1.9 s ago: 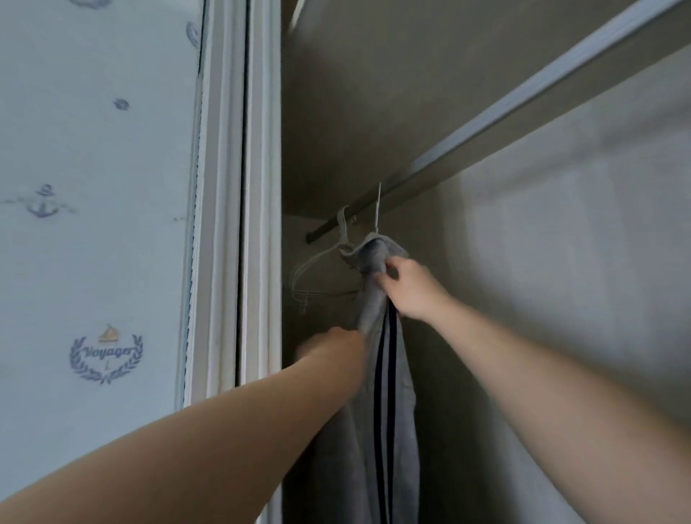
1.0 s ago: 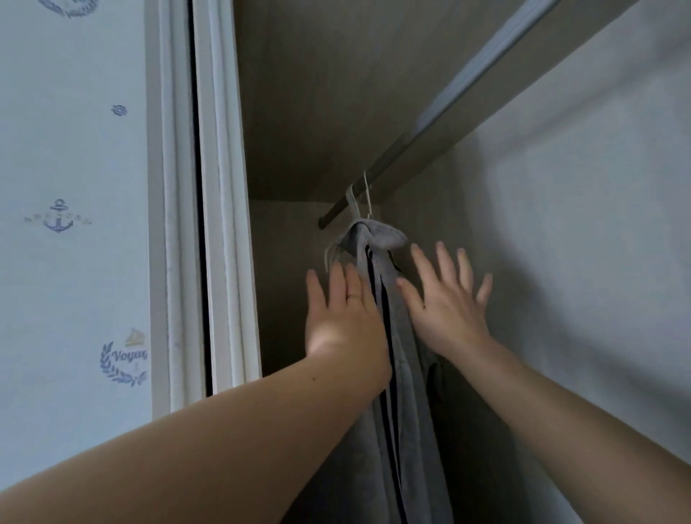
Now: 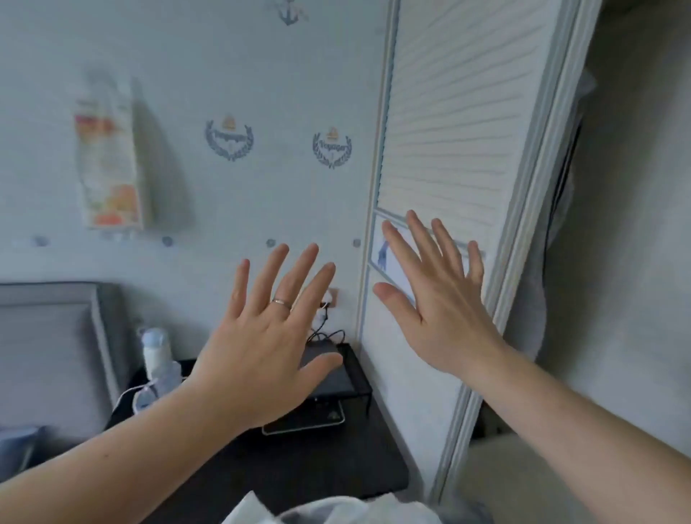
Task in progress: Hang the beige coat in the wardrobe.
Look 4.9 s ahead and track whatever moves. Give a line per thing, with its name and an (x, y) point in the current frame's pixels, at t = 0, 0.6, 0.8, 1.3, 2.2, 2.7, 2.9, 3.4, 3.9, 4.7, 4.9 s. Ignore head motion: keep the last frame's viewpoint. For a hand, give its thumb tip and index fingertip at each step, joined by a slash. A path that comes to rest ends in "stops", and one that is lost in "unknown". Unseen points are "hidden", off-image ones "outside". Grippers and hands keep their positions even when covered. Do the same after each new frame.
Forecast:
left hand: (343, 350)/(325, 262) outside unknown
right hand: (383, 278)/(388, 221) outside unknown

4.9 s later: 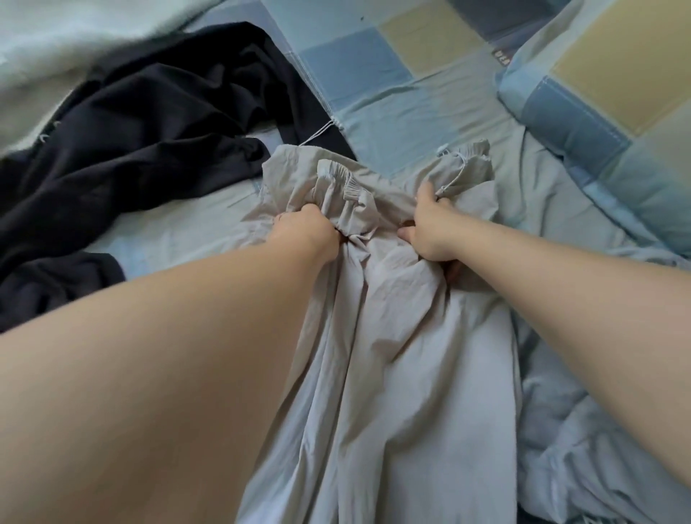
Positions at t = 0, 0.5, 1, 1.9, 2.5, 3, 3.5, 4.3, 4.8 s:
beige zip-up coat: (389, 340) (364, 509) hidden hidden hidden hidden hidden hidden hidden
left hand: (324, 232)/(307, 221) (284, 398)/(294, 390) unknown
right hand: (399, 228)/(432, 177) (391, 367)/(425, 387) unknown

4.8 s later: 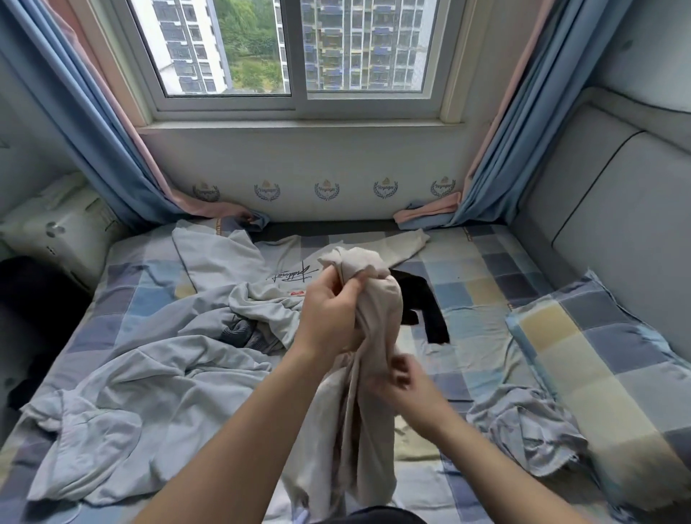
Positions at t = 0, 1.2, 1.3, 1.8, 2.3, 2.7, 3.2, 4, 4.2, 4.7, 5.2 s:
beige zip-up coat: (356, 389) (418, 391) (407, 397) (347, 412) (395, 400) (386, 413) (360, 442) (389, 398) (381, 409) (362, 402) (345, 429)
left hand: (362, 273)/(366, 278) (375, 348)/(376, 360) (352, 335)/(362, 343) (322, 310)/(334, 310) (403, 405)/(355, 370) (316, 368)/(329, 355) (368, 360)/(375, 355) (349, 339)/(360, 334) (330, 312)/(346, 308) (328, 301)/(319, 320) (332, 302)/(355, 296)
right hand: (366, 386)/(378, 362) (417, 251)/(407, 253) (424, 268)/(426, 261) (384, 409)/(382, 407) (421, 314)/(405, 322) (464, 331)/(455, 337) (363, 413)/(356, 403) (432, 363)/(417, 335) (433, 349)/(429, 332) (462, 301)/(472, 313) (408, 296)/(398, 265)

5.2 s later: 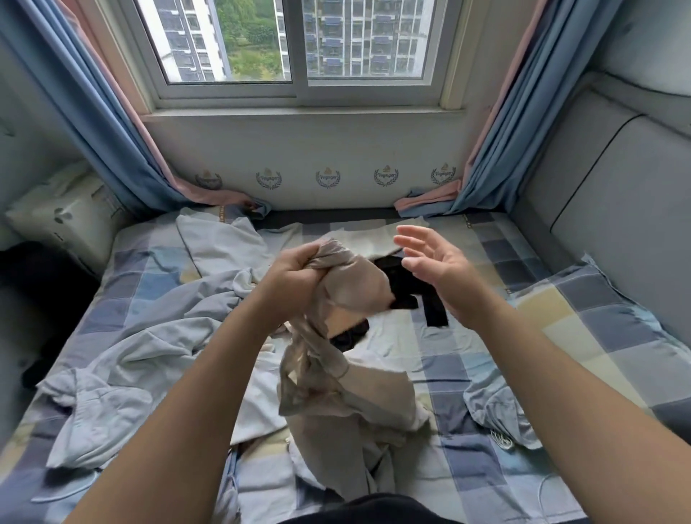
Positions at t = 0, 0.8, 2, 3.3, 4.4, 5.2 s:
beige zip-up coat: (345, 378) (350, 369) (379, 359) (410, 340) (341, 371) (411, 346)
left hand: (332, 265)/(354, 259) (346, 246)/(351, 235) (360, 284)/(357, 275) (400, 371)/(394, 376) (374, 293)/(379, 292) (374, 250)/(377, 260)
right hand: (403, 262)/(394, 234) (356, 274)/(351, 279) (439, 259)/(431, 259) (467, 227)/(446, 224) (377, 322)/(348, 366) (524, 309)/(502, 287)

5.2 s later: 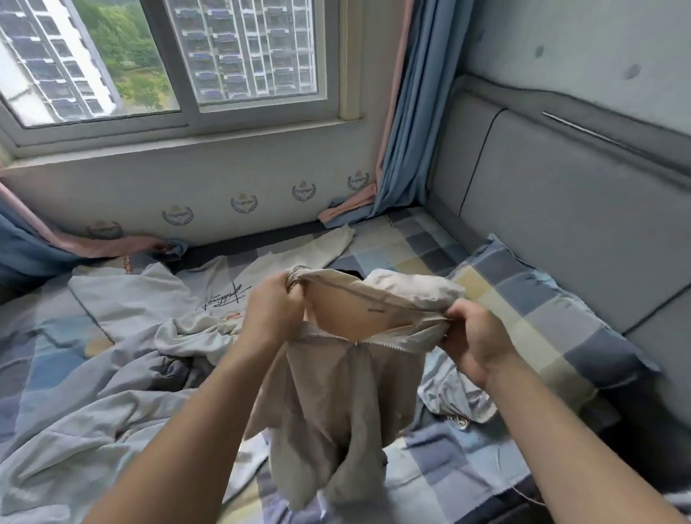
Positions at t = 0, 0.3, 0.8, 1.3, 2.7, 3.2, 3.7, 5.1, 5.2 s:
beige zip-up coat: (345, 378) (390, 357) outside hidden hidden hidden hidden hidden hidden
left hand: (292, 285)/(297, 295) (371, 240)/(368, 259) outside unknown
right hand: (444, 316)/(421, 298) (530, 331)/(530, 310) unknown

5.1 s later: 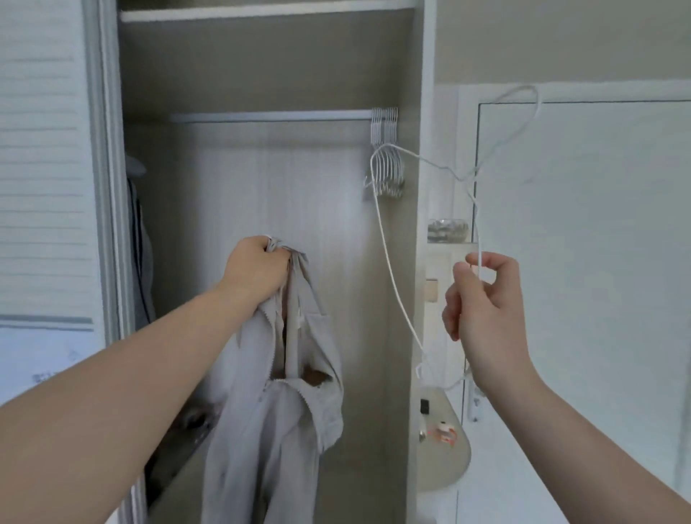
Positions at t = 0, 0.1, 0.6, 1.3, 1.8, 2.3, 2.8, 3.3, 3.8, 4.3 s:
beige zip-up coat: (281, 400) (287, 445) outside outside outside outside outside outside outside outside
white wire hanger: (437, 248) (457, 335) outside outside outside outside outside outside outside outside
left hand: (280, 250)/(275, 262) (287, 271)/(283, 286) (315, 387)/(302, 410) outside outside outside outside outside outside outside
right hand: (463, 263)/(468, 261) (466, 272)/(471, 283) outside/(565, 517) outside outside outside outside outside outside outside

